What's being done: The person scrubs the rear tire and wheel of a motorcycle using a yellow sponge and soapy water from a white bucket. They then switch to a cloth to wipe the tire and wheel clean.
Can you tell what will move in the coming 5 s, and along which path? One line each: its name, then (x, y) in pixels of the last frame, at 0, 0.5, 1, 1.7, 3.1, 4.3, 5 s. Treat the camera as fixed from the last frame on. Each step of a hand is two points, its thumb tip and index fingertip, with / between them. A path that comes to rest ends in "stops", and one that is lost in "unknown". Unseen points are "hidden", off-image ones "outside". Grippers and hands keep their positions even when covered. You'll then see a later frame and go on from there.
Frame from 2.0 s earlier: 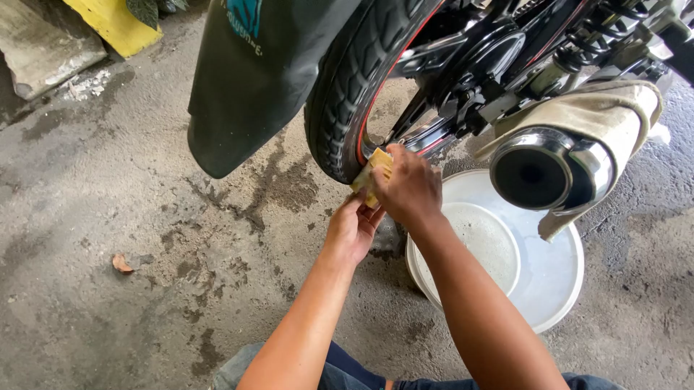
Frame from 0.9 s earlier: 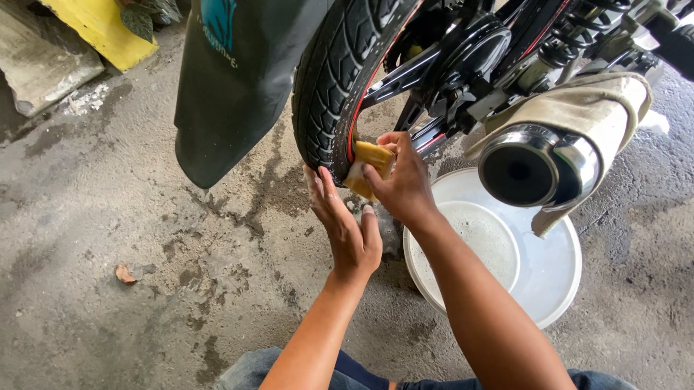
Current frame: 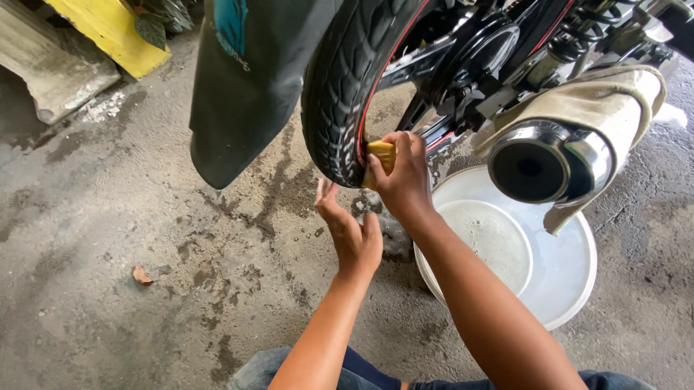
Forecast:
left hand: (366, 217)/(335, 178) (379, 215)/(338, 173) (369, 215)/(329, 161) (357, 208)/(325, 154) (347, 212)/(308, 161) (370, 223)/(335, 170) (364, 229)/(331, 179)
right hand: (370, 160)/(386, 144) (377, 162)/(391, 129) (380, 156)/(386, 131) (377, 160)/(387, 143) (389, 156)/(383, 152) (374, 153)/(377, 132) (375, 160)/(372, 141)

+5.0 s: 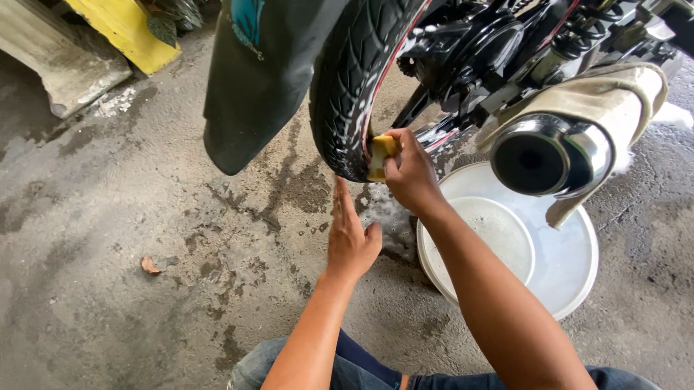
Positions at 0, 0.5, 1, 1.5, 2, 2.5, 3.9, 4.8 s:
left hand: (371, 226)/(340, 176) (363, 220)/(335, 171) (369, 219)/(339, 171) (368, 214)/(338, 163) (361, 212)/(328, 162) (379, 228)/(350, 186) (362, 212)/(330, 162) (380, 217)/(343, 170)
right hand: (384, 159)/(381, 140) (382, 153)/(380, 128) (385, 158)/(386, 141) (385, 164)/(390, 147) (384, 163)/(392, 149) (385, 162)/(393, 148) (383, 161)/(384, 139) (382, 162)/(389, 144)

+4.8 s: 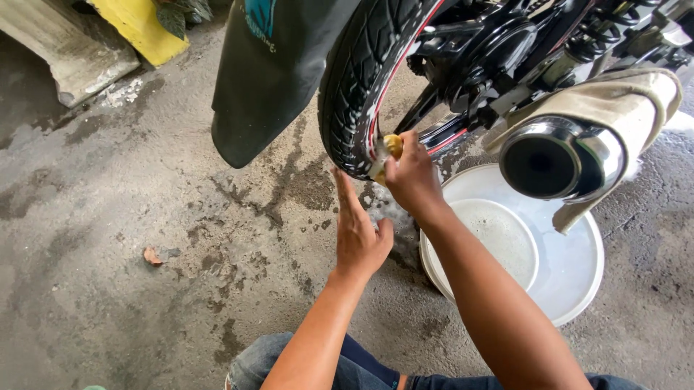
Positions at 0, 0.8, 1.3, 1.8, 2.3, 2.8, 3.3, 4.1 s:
yellow sponge: (388, 153) (391, 153) (392, 152) (389, 151) (385, 151) (420, 118) (426, 118) (422, 107)
left hand: (381, 216)/(345, 168) (374, 219)/(340, 160) (373, 213)/(336, 162) (379, 214)/(341, 170) (377, 215)/(342, 174) (377, 208)/(335, 161) (379, 218)/(345, 174) (385, 223)/(361, 179)
right hand: (384, 160)/(391, 143) (388, 162)/(392, 147) (390, 163)/(393, 147) (385, 161)/(390, 143) (389, 152)/(391, 134) (422, 119)/(430, 111) (425, 123)/(442, 109) (420, 129)/(423, 102)

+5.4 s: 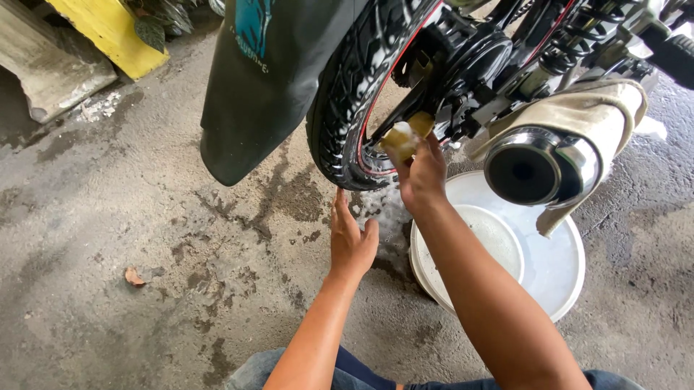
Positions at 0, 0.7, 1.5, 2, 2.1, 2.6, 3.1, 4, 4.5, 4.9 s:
yellow sponge: (404, 138) (398, 127) (409, 114) (389, 151) (390, 152) (398, 137) (415, 114) (406, 142) (413, 124) (381, 155)
left hand: (373, 222)/(341, 184) (378, 221)/(337, 180) (372, 221)/(337, 187) (365, 212)/(327, 160) (372, 215)/(333, 165) (367, 217)/(321, 174) (373, 225)/(337, 179) (377, 220)/(342, 174) stops
right hand: (417, 134)/(423, 122) (396, 144)/(407, 122) (411, 135)/(413, 115) (394, 165)/(396, 148) (396, 159)/(392, 146) (408, 150)/(418, 129) (419, 128)/(429, 107) (406, 150)/(414, 134) (420, 131)/(431, 111) (383, 169)/(384, 145)

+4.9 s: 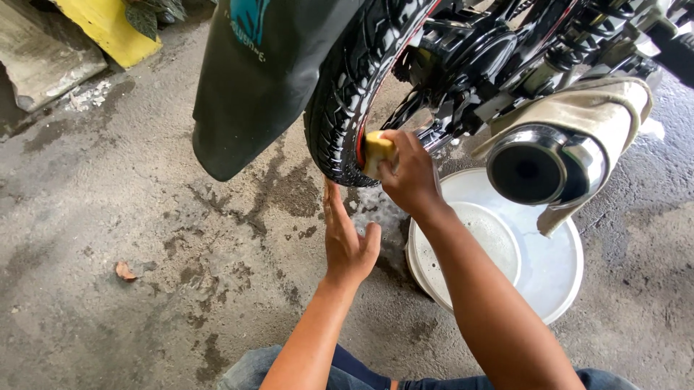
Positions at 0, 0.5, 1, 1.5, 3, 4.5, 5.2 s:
yellow sponge: (378, 151) (383, 149) (380, 151) (382, 157) (401, 110) (379, 151) (411, 123)
left hand: (376, 218)/(337, 169) (364, 206)/(318, 160) (371, 220)/(338, 179) (367, 214)/(326, 166) (360, 207)/(315, 162) (364, 210)/(321, 161) (372, 218)/(340, 177)
right hand: (380, 165)/(382, 140) (391, 166)/(388, 140) (392, 151)/(384, 134) (381, 162)/(386, 143) (403, 126)/(400, 111) (383, 158)/(389, 142) (402, 134)/(421, 128)

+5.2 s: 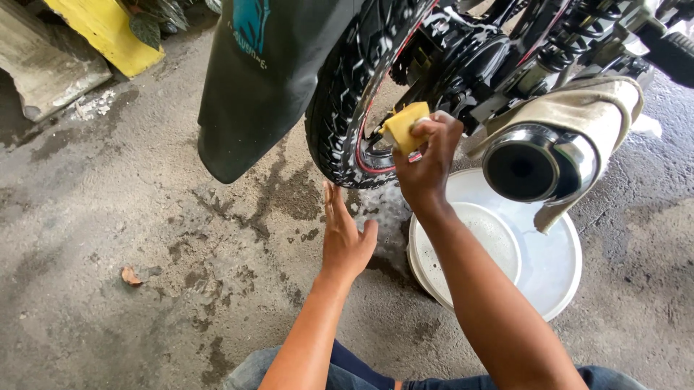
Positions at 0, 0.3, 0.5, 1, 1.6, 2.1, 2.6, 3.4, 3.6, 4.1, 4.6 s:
yellow sponge: (407, 127) (387, 153) (394, 148) (376, 147) (390, 156) (397, 148) (387, 144) (384, 149) (381, 148) (409, 120) (408, 119)
left hand: (370, 221)/(338, 181) (372, 211)/(336, 175) (373, 216)/(337, 179) (368, 214)/(331, 175) (365, 209)/(320, 162) (369, 211)/(327, 174) (359, 208)/(322, 163) (365, 213)/(326, 163) (364, 209)/(326, 164) (361, 210)/(326, 171) (369, 218)/(328, 177)
right hand: (399, 138)/(416, 132) (383, 161)/(400, 128) (385, 161)/(403, 139) (387, 160)/(387, 157) (395, 166)/(398, 154) (401, 157)/(411, 134) (392, 158)/(400, 138) (382, 161)/(385, 143) (380, 161)/(384, 136) (406, 137)/(416, 119) (409, 136)/(415, 115)

